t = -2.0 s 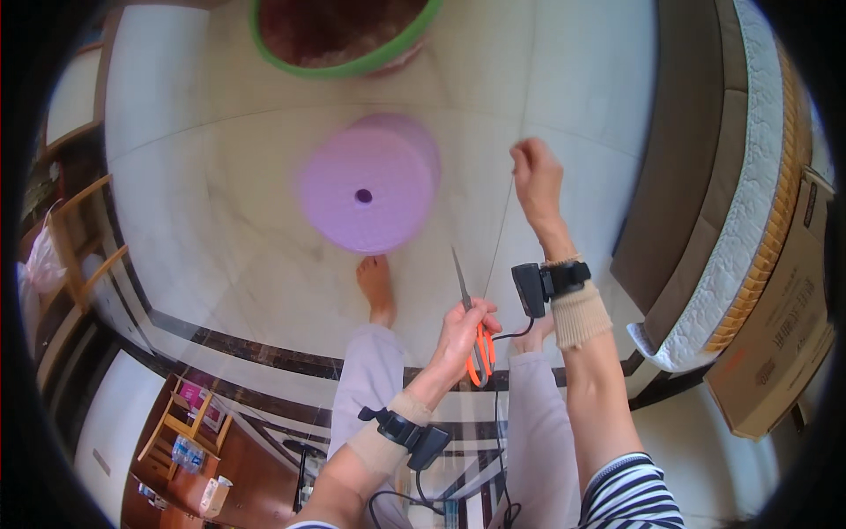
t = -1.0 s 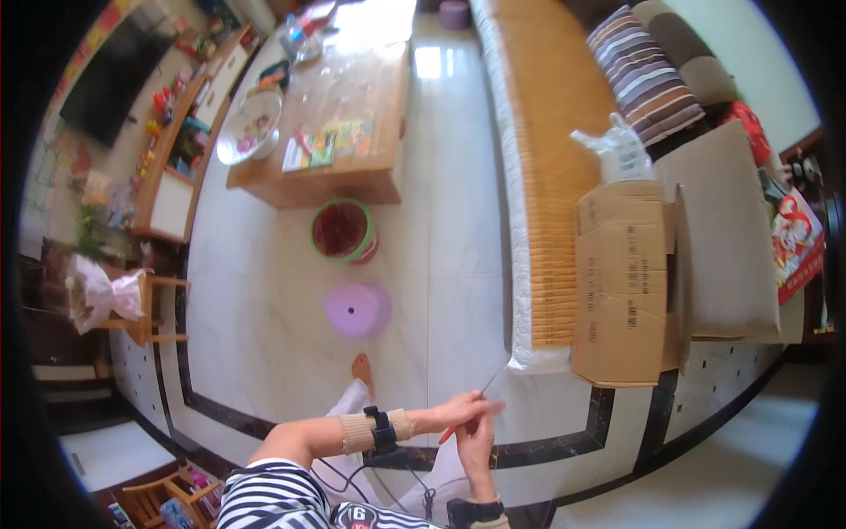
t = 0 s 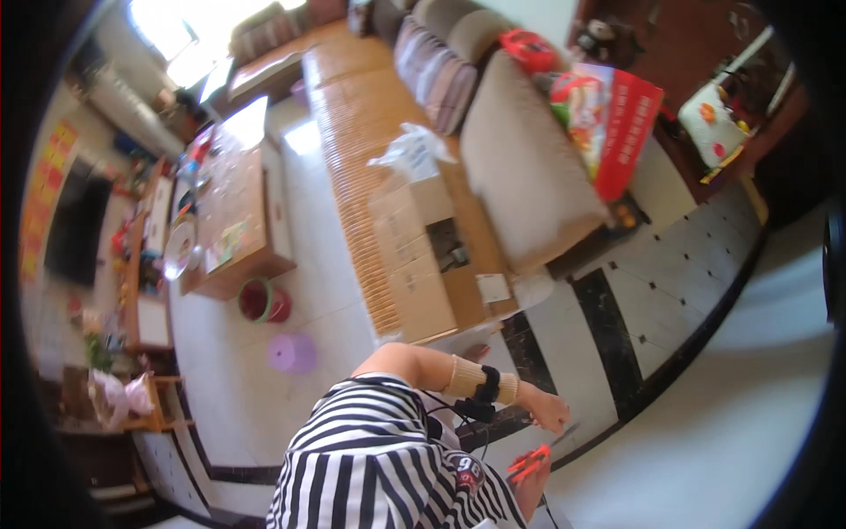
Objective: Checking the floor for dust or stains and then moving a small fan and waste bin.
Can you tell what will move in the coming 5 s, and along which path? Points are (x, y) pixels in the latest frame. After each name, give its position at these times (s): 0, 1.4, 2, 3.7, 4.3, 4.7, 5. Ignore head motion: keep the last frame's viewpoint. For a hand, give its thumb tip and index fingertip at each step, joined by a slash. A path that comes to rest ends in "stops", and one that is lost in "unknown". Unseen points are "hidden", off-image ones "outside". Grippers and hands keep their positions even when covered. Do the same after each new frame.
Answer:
orange-handled scissors: (543, 452) (737, 253) (756, 226) (718, 217) stops
left hand: (555, 432)/(546, 426) (738, 234)/(731, 237) (754, 212)/(751, 215) (686, 197)/(685, 189) (699, 206)/(703, 199) (688, 199)/(691, 195) (687, 194)/(686, 187)
right hand: (538, 455)/(537, 448) (737, 256)/(736, 254) (757, 228)/(754, 227) (718, 212)/(716, 216) stops

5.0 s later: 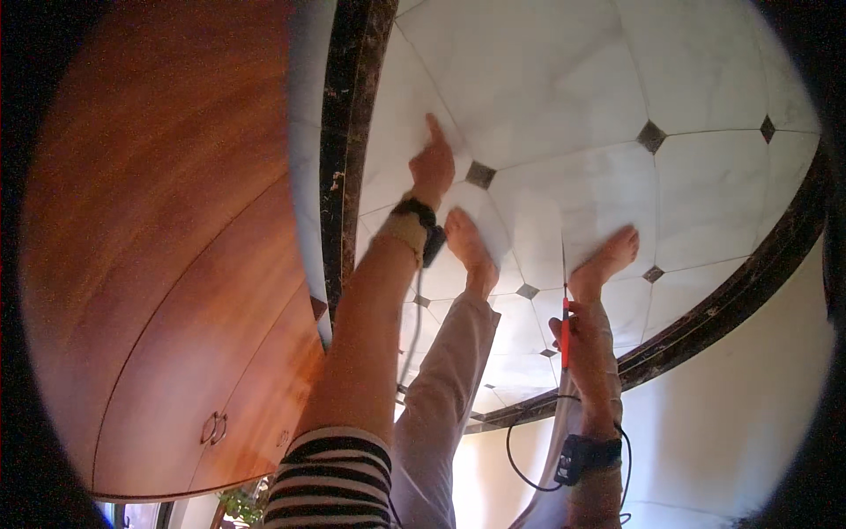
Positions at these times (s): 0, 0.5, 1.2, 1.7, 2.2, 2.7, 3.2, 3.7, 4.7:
orange-handled scissors: (566, 304) (578, 302) (598, 292) (597, 289) (595, 288) stops
left hand: (445, 157)/(432, 119) (524, 163)/(513, 138) (547, 84)/(554, 42) (531, 111)/(520, 71) (534, 132)/(531, 87) (532, 110)/(525, 69) (535, 96)/(523, 72) (531, 79)/(528, 75) (533, 112)/(530, 80)
right hand: (554, 321)/(562, 308) (566, 317)/(574, 304) (590, 313)/(595, 299) (586, 308)/(591, 295) (587, 304)/(592, 294) (585, 306)/(593, 296) stops

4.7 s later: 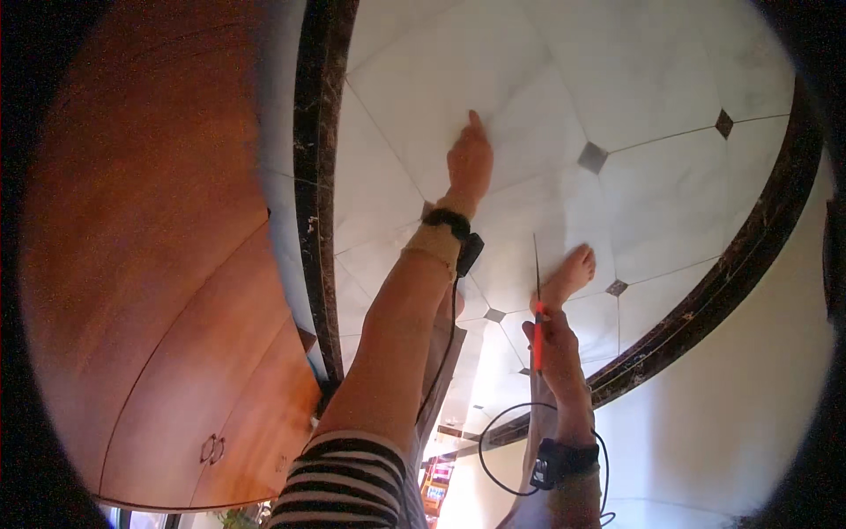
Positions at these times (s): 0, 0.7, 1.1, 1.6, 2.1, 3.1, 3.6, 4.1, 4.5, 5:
orange-handled scissors: (539, 307) (537, 316) (536, 313) (534, 315) (532, 319) (536, 313) (543, 312) (528, 309) (547, 312) (576, 317)
left hand: (476, 143)/(470, 112) (444, 179)/(436, 144) (449, 188)/(425, 154) (384, 192)/(370, 164) (424, 184)/(396, 171) (475, 194)/(460, 180) (475, 203)/(451, 184) (477, 191)/(471, 177) (505, 217)/(490, 187) (533, 285)/(534, 274)
right hand: (528, 329)/(537, 315) (529, 332)/(535, 325) (527, 331)/(534, 319) (527, 336)/(536, 319) (523, 338)/(532, 326) (525, 330)/(534, 320) (533, 331)/(540, 318) (518, 330)/(525, 313) (541, 325)/(547, 309) (566, 326)/(567, 311)

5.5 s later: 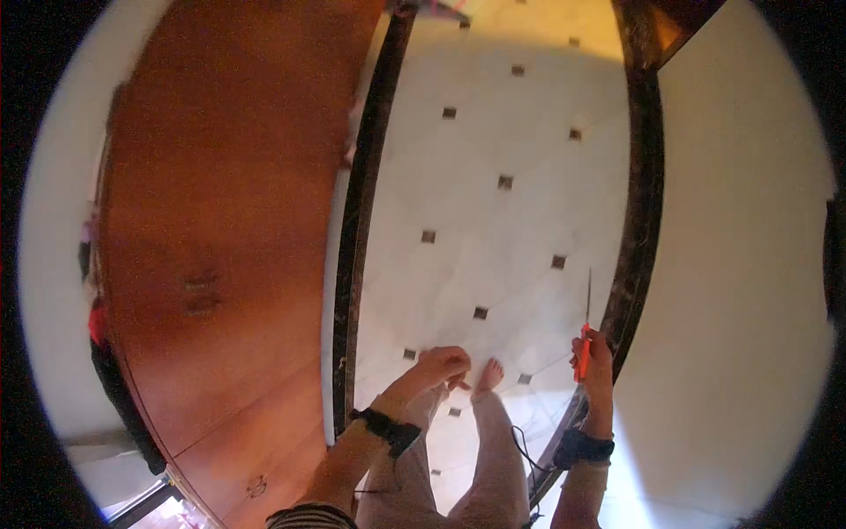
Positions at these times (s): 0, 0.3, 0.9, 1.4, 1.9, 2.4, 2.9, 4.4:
orange-handled scissors: (586, 332) (670, 302) (729, 106) outside outside outside outside outside
left hand: (470, 363)/(468, 369) (460, 305)/(457, 315) outside outside outside outside outside outside
right hand: (573, 342)/(581, 331) (660, 309)/(663, 296) (728, 103)/(725, 115) outside/(698, 1) outside outside outside (559, 1)/outside

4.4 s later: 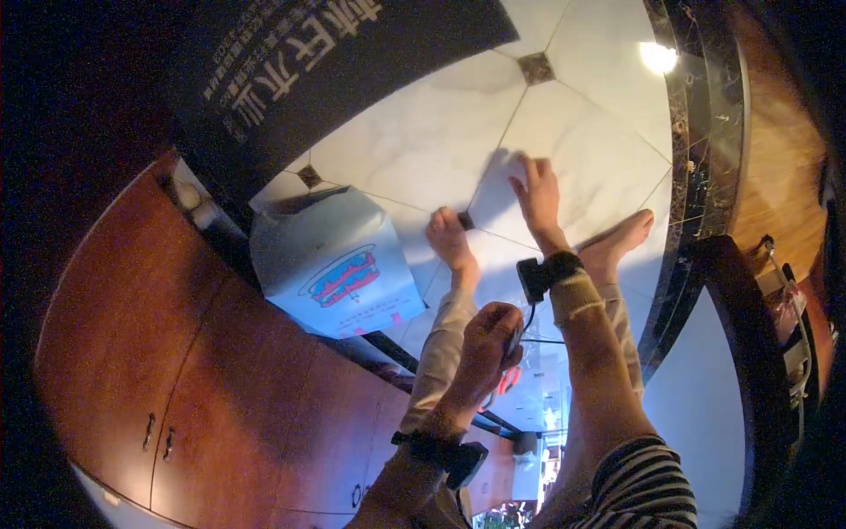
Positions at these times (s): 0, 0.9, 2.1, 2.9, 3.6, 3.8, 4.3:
orange-handled scissors: (510, 360) (498, 362) (495, 356) (495, 355) (492, 359) (494, 359) (487, 361)
left hand: (512, 313)/(515, 319) (510, 317)/(507, 327) (510, 327)/(503, 330) (502, 312)/(496, 326) stops
right hand: (514, 177)/(519, 158) (511, 181)/(525, 170) (522, 170)/(522, 159) (519, 175)/(522, 147) (534, 193)/(538, 189) (520, 193)/(533, 185) (533, 170)/(536, 166)

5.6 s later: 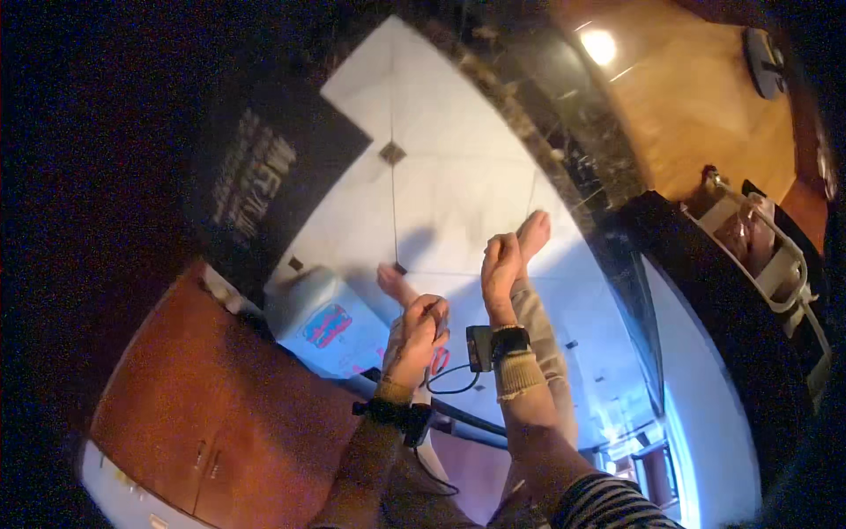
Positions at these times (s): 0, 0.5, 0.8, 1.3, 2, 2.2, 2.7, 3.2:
orange-handled scissors: (438, 344) (678, 322) hidden hidden hidden hidden hidden hidden
left hand: (438, 306)/(443, 311) (717, 232)/(715, 241) unknown
right hand: (500, 239)/(499, 244) (725, 163)/(717, 179) (806, 136)/(804, 148) unknown

